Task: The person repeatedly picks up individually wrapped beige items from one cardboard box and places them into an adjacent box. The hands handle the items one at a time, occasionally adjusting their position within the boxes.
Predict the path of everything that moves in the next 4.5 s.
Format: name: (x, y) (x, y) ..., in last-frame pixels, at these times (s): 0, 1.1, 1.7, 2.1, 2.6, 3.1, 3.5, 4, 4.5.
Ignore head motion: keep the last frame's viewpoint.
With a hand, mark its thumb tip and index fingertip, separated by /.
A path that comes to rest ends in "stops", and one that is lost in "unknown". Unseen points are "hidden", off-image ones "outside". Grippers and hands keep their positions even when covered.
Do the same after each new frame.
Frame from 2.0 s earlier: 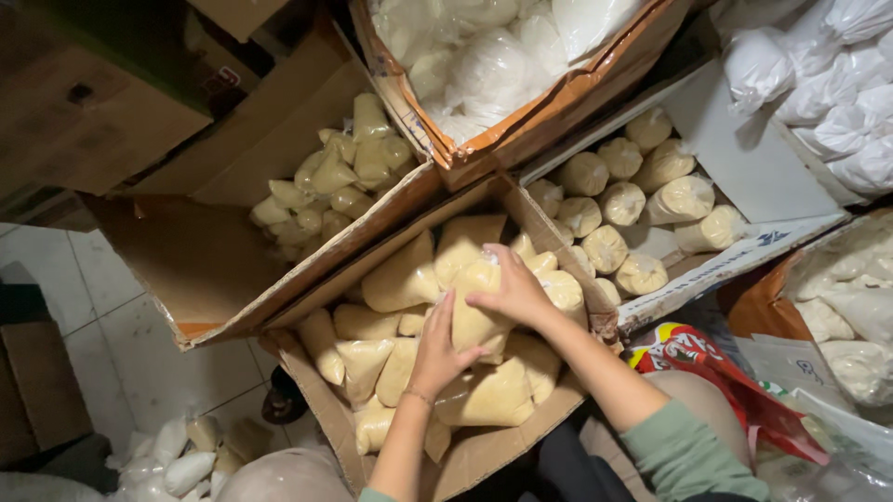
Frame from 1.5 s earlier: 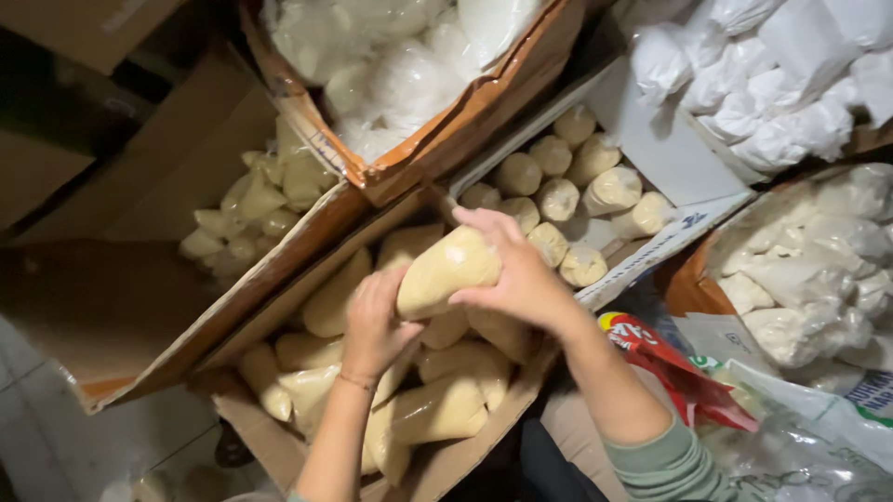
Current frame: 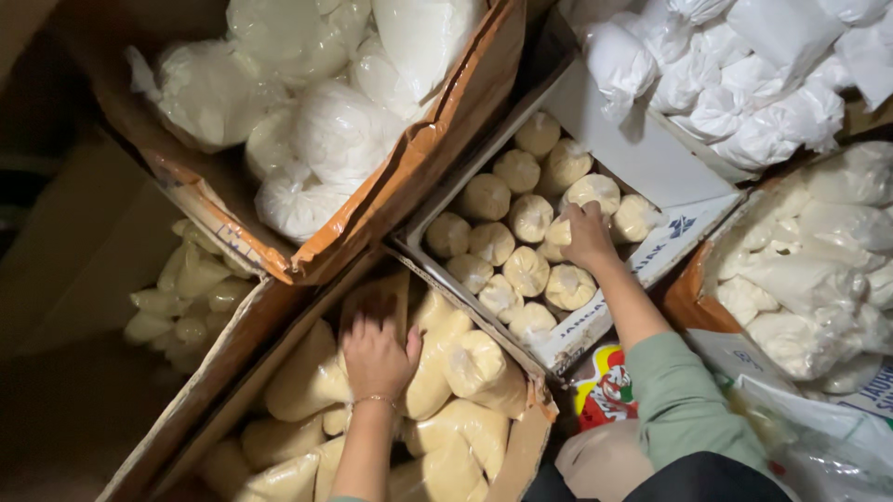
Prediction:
beige filled plastic bag: (484, 372) (484, 372) (484, 372) (484, 372) (495, 373) (484, 399) (498, 390) (449, 356) (489, 303)
left hand: (416, 330)/(391, 323) (408, 329)/(390, 301) (408, 326)/(393, 326) (438, 354)/(435, 330) (470, 336)/(478, 324) (455, 380)/(470, 368) (503, 372)/(499, 366) (471, 380)/(417, 332) (414, 350)/(388, 321)
right hand: (564, 251)/(565, 217) (543, 232)/(581, 206) (528, 228)/(545, 197) (474, 283)/(478, 249) (491, 311)/(486, 295) (494, 414)/(462, 345) (462, 376)/(463, 336) (469, 327)/(442, 307) (563, 282)/(547, 251)

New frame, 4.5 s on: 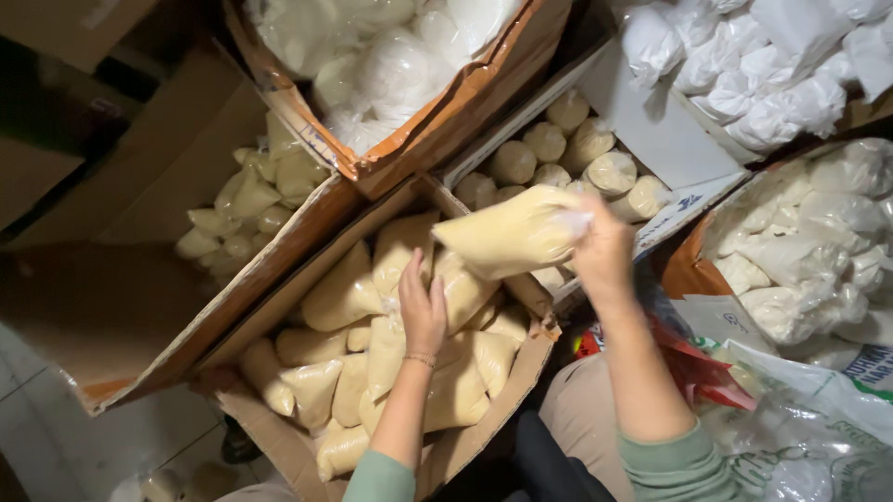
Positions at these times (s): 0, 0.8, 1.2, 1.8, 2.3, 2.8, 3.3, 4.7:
beige filled plastic bag: (513, 231) (638, 204) (629, 217) (609, 227) (611, 227) (611, 229) (618, 220) (618, 220)
left hand: (439, 280)/(418, 254) (478, 277)/(464, 254) (477, 279)/(463, 254) (476, 283)/(461, 257) (474, 286)/(460, 259) (477, 287)/(462, 257) (479, 283)/(465, 256) (482, 289)/(475, 288)
right hand: (579, 222)/(569, 194) (677, 198)/(684, 193) (658, 208)/(658, 209) (623, 223)/(624, 227) (596, 240)/(603, 241) (602, 240)/(603, 241) (550, 187)/(547, 182) (448, 287)/(449, 270)

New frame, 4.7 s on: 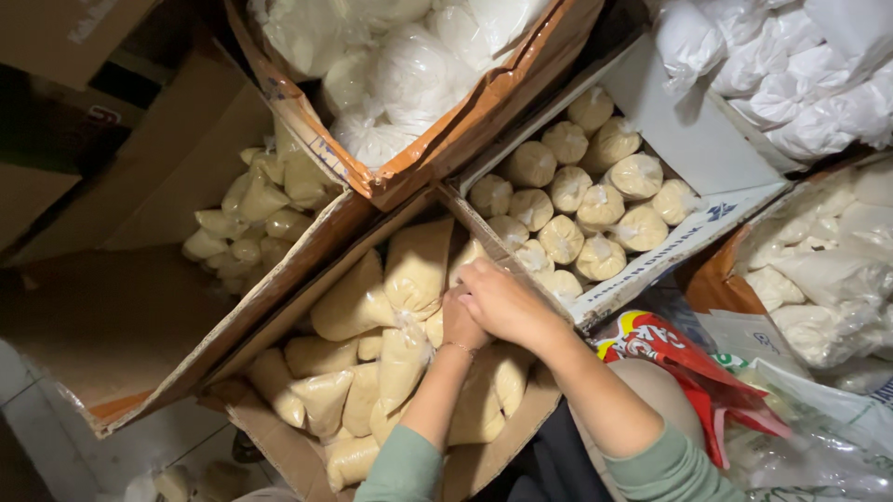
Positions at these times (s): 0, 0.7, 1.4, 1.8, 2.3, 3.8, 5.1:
beige filled plastic bag: (467, 300) (442, 292) (431, 256) (480, 224) (582, 184) (605, 107) (597, 102)
left hand: (498, 298)/(491, 296) (436, 290)/(418, 265) (387, 268)/(412, 246) (434, 245)/(468, 226) (510, 224)/(507, 223) (522, 211)/(510, 206) (524, 205)/(509, 207)
right hand: (464, 301)/(465, 283) (474, 261)/(479, 231) (451, 304)/(483, 220) (498, 248)/(529, 200) (586, 195)/(628, 160) (623, 105)/(630, 70) (607, 114)/(628, 76)

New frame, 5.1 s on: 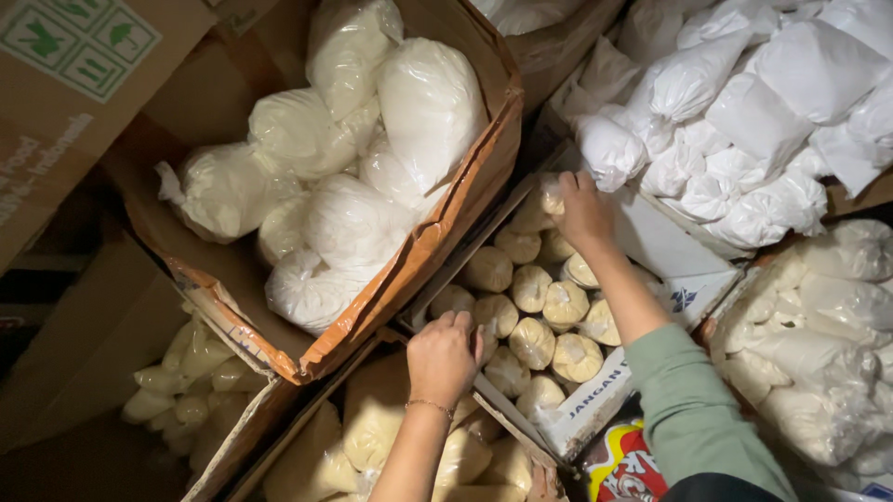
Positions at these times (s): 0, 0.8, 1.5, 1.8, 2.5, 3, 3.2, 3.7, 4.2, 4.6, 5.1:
beige filled plastic bag: (539, 205) (549, 197) (550, 252) stops
beige filled plastic bag: (374, 416) (374, 416) (374, 416) (374, 416) (381, 421) (416, 457) (492, 379) (634, 286) (618, 251) (626, 250) (626, 250)
left hand: (480, 329)/(465, 333) (480, 329)/(465, 329) (449, 349)/(443, 329) (424, 415)/(376, 386) (392, 405)/(369, 377) (397, 383)/(410, 334) (473, 318)/(473, 287) (503, 325)/(498, 313) (464, 312)/(448, 307) (460, 311)/(449, 312) (461, 309)/(449, 315)
right hand: (550, 215)/(562, 180) (552, 215)/(553, 191) (450, 308)/(448, 277) (505, 300)/(503, 281) (423, 381)/(408, 362) (470, 440)/(432, 390) (495, 377)/(491, 328) (643, 267)/(677, 250) (598, 241)/(629, 221) (565, 273)/(590, 264) (539, 280)/(573, 267)

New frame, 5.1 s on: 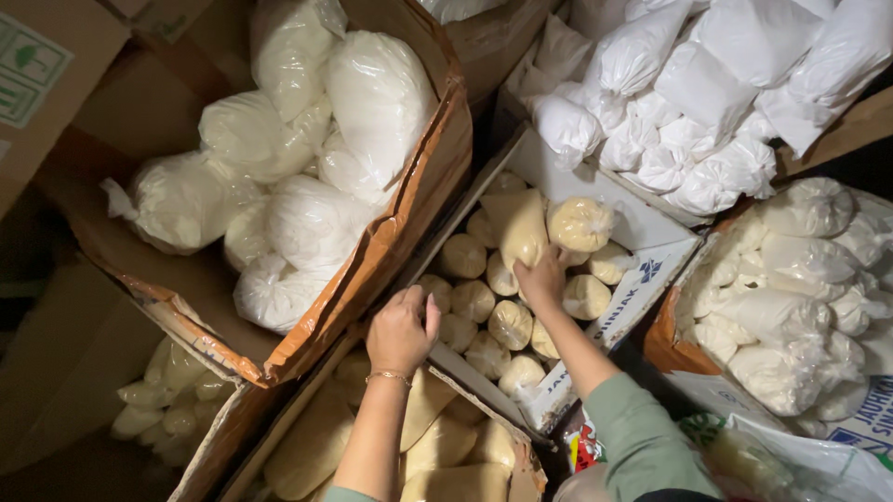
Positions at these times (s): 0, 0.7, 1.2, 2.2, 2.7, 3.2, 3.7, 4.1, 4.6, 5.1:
beige filled plastic bag: (519, 227) (510, 189) (513, 178) stops
beige filled plastic bag: (579, 223) (579, 223) (579, 223) (544, 218) (543, 216) (548, 214) stops
left hand: (432, 296)/(422, 302) (434, 301)/(423, 307) (435, 300)/(424, 304) (436, 298)/(424, 303) (436, 298)/(426, 302) (436, 299)/(426, 302) (437, 294)/(429, 293) (437, 294)/(429, 297) (430, 294)/(424, 294) (362, 465)/(334, 442)
right hand: (515, 260)/(547, 245) (518, 168)/(535, 144) (550, 195)/(562, 169) (542, 234)/(563, 194) (554, 217)/(572, 193) (552, 210)/(581, 188) (540, 250)/(542, 219) (551, 247)/(551, 204) (451, 356)/(452, 325) (409, 380)/(402, 354)

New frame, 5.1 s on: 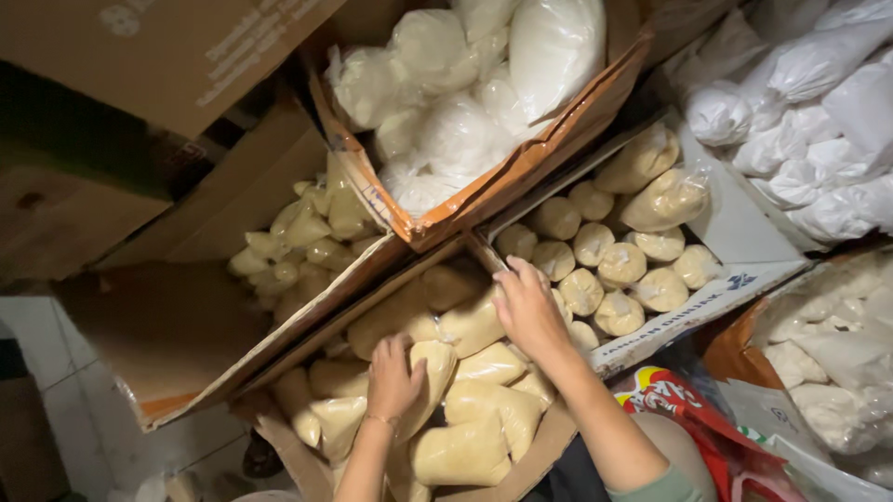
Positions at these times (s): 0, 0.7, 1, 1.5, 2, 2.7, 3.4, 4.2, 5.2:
beige filled plastic bag: (391, 318) (391, 318) (397, 321) (409, 334) (519, 317) (724, 237) (699, 241) (695, 239) (692, 241)
left hand: (424, 362)/(406, 335) (363, 322)/(373, 332) (354, 305)/(366, 309) (366, 333)/(373, 327) (489, 342)/(513, 314) (567, 259)/(556, 229) (552, 286)/(541, 272) (560, 279)/(549, 263) (451, 385)/(404, 341)
right hand: (497, 299)/(499, 274) (484, 325)/(483, 307) (490, 337)/(487, 318) (463, 371)/(455, 313) (475, 354)/(498, 272) (692, 259)/(716, 230) (675, 249)/(729, 248) (665, 247)/(733, 239) (483, 328)/(483, 301)

